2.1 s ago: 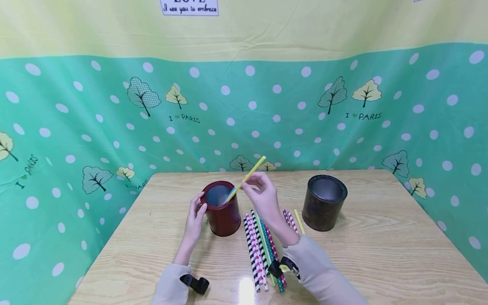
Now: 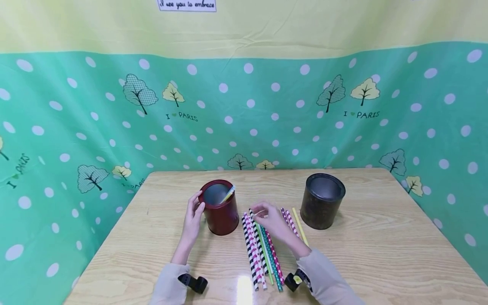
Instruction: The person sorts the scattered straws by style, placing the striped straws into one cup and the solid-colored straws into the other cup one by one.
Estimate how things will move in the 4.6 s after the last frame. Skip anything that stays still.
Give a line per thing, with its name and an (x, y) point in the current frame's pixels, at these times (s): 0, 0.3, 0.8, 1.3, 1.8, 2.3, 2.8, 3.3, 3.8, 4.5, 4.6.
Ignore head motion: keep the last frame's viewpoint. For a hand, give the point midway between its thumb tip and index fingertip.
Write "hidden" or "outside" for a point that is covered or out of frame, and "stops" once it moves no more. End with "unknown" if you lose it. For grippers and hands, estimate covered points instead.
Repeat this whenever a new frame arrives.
solid white straw: hidden hidden hidden (263, 242) (263, 240) (264, 240) (268, 242) (268, 242) (268, 239) (265, 223) (264, 221)
teal dotted straw: (269, 252) (269, 252) (269, 252) (269, 252) (275, 253) (282, 254) stops
magenta dotted straw: (273, 247) (273, 247) (273, 247) (273, 247) (280, 252) (289, 254) stops
right hand: (250, 215) (253, 221) (254, 230) (255, 235) (259, 238) (259, 239) (260, 239) (262, 241) (262, 236) (263, 222) (261, 221)

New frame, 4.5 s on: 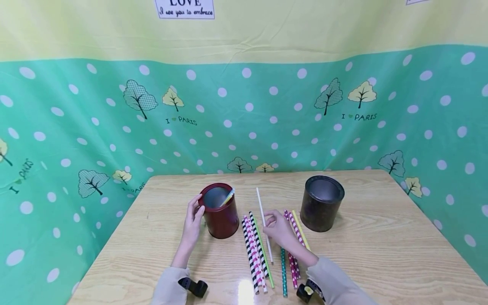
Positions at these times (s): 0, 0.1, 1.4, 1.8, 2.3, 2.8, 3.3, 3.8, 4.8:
solid white straw: (265, 225) (264, 224) (250, 192) (247, 185) (240, 184) (235, 188) (226, 197) stops
right hand: (262, 224) (261, 223) (245, 196) (240, 188) (234, 187) (229, 190) (230, 189) (243, 202) (256, 230)

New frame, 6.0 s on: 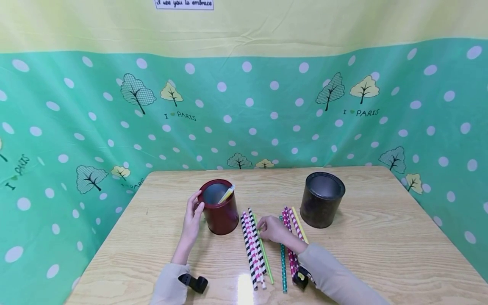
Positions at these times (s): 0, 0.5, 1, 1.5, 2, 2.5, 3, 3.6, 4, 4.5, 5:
solid green straw: (262, 247) (266, 248) (268, 248) (269, 247) (266, 240) (261, 227) (257, 213) (251, 195) (248, 187) (241, 182) (235, 185)
right hand: (256, 236) (257, 237) (258, 237) (259, 234) (260, 225) (259, 215) (257, 203) (253, 189) (249, 183) (242, 178) (236, 181)

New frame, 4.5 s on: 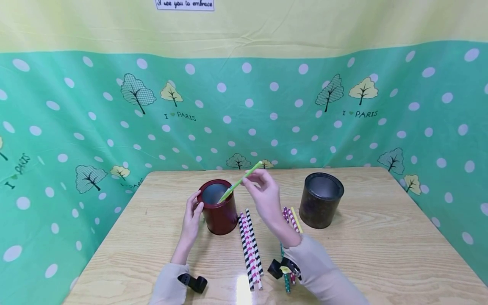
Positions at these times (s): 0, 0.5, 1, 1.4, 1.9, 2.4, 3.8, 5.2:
solid green straw: (240, 182) (234, 185) (225, 197) stops
left hand: (197, 199) (197, 199) (197, 199) (196, 198) (199, 199) (210, 207) (237, 235) (244, 239)
right hand: (242, 178) (236, 181) (246, 187) (265, 193) (285, 196) (309, 195) (336, 197) (336, 200)

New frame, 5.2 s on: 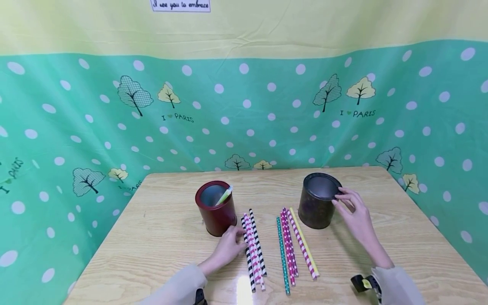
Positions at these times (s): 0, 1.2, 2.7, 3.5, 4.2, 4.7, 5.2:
black-and-white striped straw: (248, 252) (241, 247) (271, 208) (285, 183) (301, 173) (309, 176) (321, 194)
black-and-white striped straw: (258, 241) (277, 239) stops
white straw with pink spots: (255, 252) (275, 251) stops
left hand: (243, 240) (245, 235) (272, 202) (282, 180) (299, 172) (306, 173) (300, 180)

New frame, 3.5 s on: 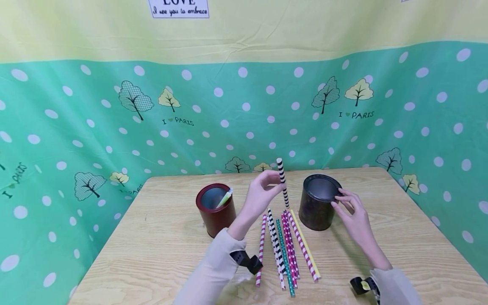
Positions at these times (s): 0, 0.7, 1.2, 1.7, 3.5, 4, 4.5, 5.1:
black-and-white striped straw: (284, 184) (300, 174) (308, 176) (319, 194) stops
left hand: (281, 181) (298, 173) (305, 174) (299, 181) (262, 223) (261, 229) (261, 232) (263, 236)

